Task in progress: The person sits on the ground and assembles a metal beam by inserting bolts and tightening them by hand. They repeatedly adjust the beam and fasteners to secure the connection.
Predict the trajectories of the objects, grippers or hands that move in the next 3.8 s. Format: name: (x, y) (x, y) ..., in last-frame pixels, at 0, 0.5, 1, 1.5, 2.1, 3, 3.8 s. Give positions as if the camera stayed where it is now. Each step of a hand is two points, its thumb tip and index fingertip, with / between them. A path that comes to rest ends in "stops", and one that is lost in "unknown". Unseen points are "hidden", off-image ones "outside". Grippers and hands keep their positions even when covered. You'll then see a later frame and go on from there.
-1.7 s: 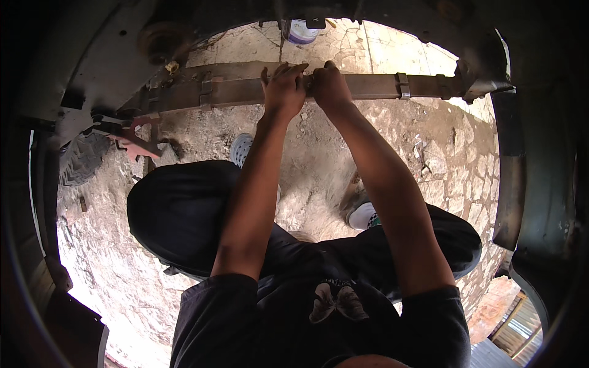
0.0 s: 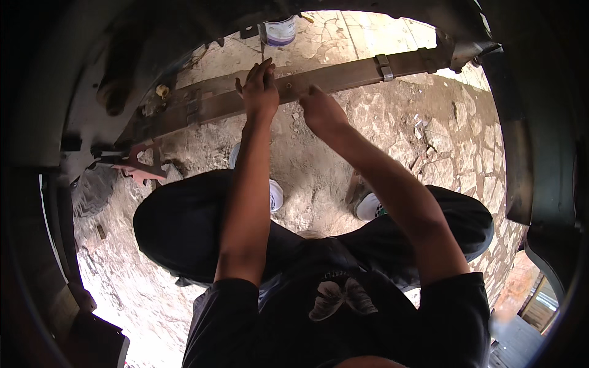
small reddish-brown piece of sandpaper: hidden (365, 94) (342, 112) hidden hidden (381, 99) hidden
left hand: (273, 67)/(275, 59) (359, 95)/(362, 91) (339, 99)/(335, 95) (296, 81)/(295, 78) (305, 74)/(306, 70) (380, 95)/(381, 94) (399, 71)/(395, 67)
right hand: (307, 90)/(307, 90) (376, 97)/(369, 88) (355, 106)/(343, 104) (345, 117)/(335, 109) (352, 118)/(339, 110) (382, 108)/(375, 100) (423, 69)/(423, 75)

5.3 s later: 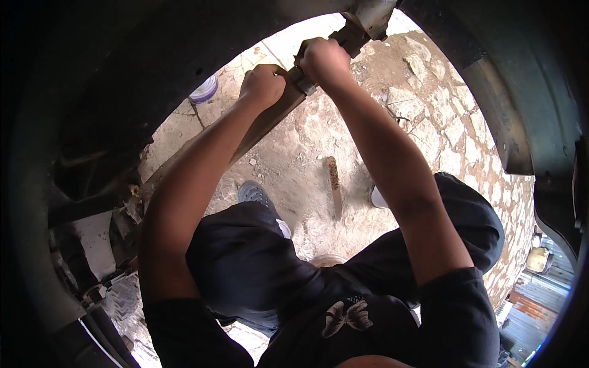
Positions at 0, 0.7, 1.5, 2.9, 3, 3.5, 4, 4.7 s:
small reddish-brown piece of sandpaper: hidden hidden hidden hidden hidden hidden (304, 120) (316, 124)
left hand: (281, 78)/(284, 75) (299, 82)/(291, 70) (305, 89)/(289, 73) (306, 89)/(289, 73) (303, 88)/(286, 72) (311, 117)/(306, 111) (301, 117)/(300, 110) (309, 119)/(302, 108)
right hand: (307, 62)/(310, 56) (317, 67)/(318, 66) (316, 67)/(313, 65) (314, 67)/(313, 63) (315, 69)/(316, 66) (337, 99)/(334, 101) (307, 111)/(303, 114) (318, 108)/(318, 108)

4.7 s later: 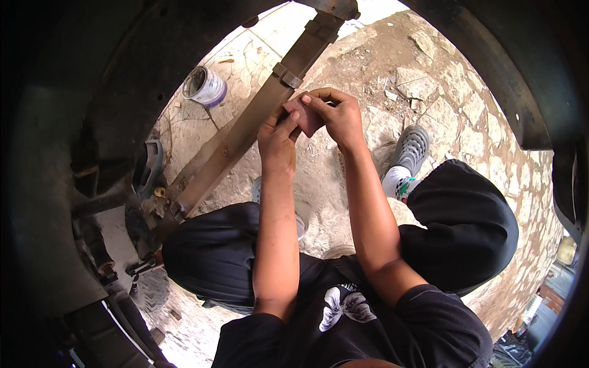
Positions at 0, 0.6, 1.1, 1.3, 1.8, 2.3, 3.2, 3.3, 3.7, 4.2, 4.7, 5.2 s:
left hand: (296, 111)/(290, 102) (289, 112)/(285, 104) (291, 114)/(287, 102) (292, 115)/(290, 106) (288, 109)/(289, 104) (281, 109)/(277, 103) (295, 112)/(289, 100) (298, 114)/(292, 100) (292, 112)/(288, 101) (295, 111)/(289, 104) (299, 113)/(293, 107) (298, 110)/(296, 106)
right hand: (304, 99)/(305, 98) (316, 91)/(318, 91) (308, 123)/(310, 94) (308, 124)/(315, 91) (300, 127)/(304, 117) (316, 111)/(311, 95) (308, 115)/(305, 106) (308, 115)/(307, 105) (309, 107)/(311, 98) (313, 115)/(310, 101) (306, 128)/(303, 110) (308, 121)/(305, 111)

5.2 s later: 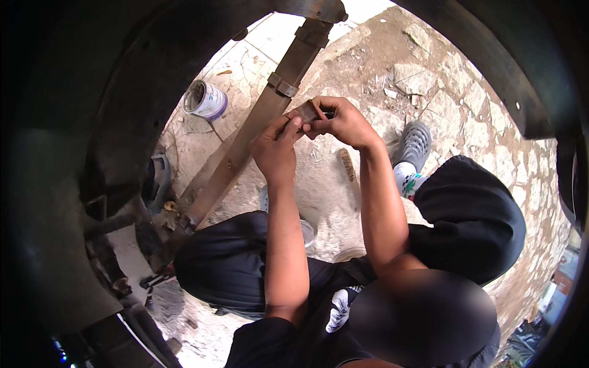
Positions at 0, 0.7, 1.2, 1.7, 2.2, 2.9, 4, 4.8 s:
small reddish-brown piece of sandpaper: (306, 114) (335, 114) (327, 114) (324, 113) (312, 129) (314, 113) (317, 108) (311, 125)
left hand: (297, 118)/(295, 114) (329, 113)/(323, 109) (318, 114)/(320, 108) (315, 111)/(311, 107) (301, 116)/(299, 112) (318, 117)/(313, 120) (314, 113)/(323, 115) (299, 111)/(303, 103)
right hand: (308, 129)/(304, 118) (330, 129)/(329, 117) (322, 130)/(330, 115) (320, 125)/(321, 111) (306, 128)/(307, 120) (320, 115)/(314, 109) (319, 102)/(315, 97) (307, 111)/(299, 104)

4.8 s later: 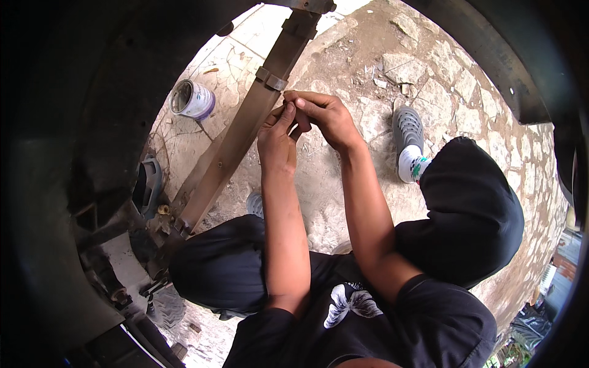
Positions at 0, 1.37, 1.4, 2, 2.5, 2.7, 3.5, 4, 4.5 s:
small reddish-brown piece of sandpaper: (301, 118) (312, 94) (313, 95) hidden hidden hidden (287, 65) hidden hidden
left hand: (288, 105)/(292, 97) (311, 89)/(309, 86) (312, 90)/(310, 87) (274, 67)/(259, 63) (273, 68)/(264, 64) (269, 73)/(261, 67) (278, 80)/(263, 69) (287, 91)/(262, 67) (289, 88)/(264, 67)
right hand: (296, 104)/(287, 98) (310, 103)/(309, 83) (312, 103)/(311, 83) (304, 68)/(294, 54) (297, 68)/(297, 63) (297, 68)/(294, 67) (286, 70)/(298, 74) (292, 66)/(292, 63) (289, 54)/(290, 56)

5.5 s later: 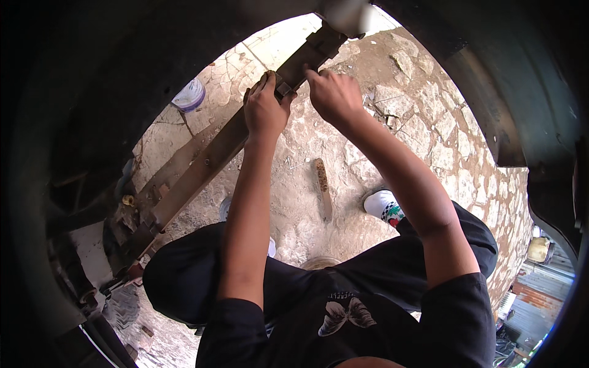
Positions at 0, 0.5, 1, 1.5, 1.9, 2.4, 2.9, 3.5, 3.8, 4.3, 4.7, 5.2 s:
small reddish-brown piece of sandpaper: hidden hidden hidden (330, 136) (327, 160) (315, 107) hidden hidden hidden hidden hidden hidden
left hand: (293, 93)/(273, 71) (296, 94)/(277, 72) (294, 92)/(275, 71) (293, 93)/(273, 72) (292, 103)/(285, 99) (295, 89)/(265, 75) (298, 96)/(273, 78) (295, 95)/(273, 77) (292, 95)/(270, 80) (293, 97)/(271, 76) stops
right hand: (312, 78)/(313, 78) (317, 67)/(317, 69) (314, 59)/(314, 65) (326, 147)/(327, 133) (321, 168)/(316, 166) (316, 93)/(311, 114) (300, 66)/(317, 76) (290, 61)/(325, 59) (293, 68)/(350, 65) (301, 58)/(361, 53) (307, 65)/(378, 69) (305, 74)/(370, 67)

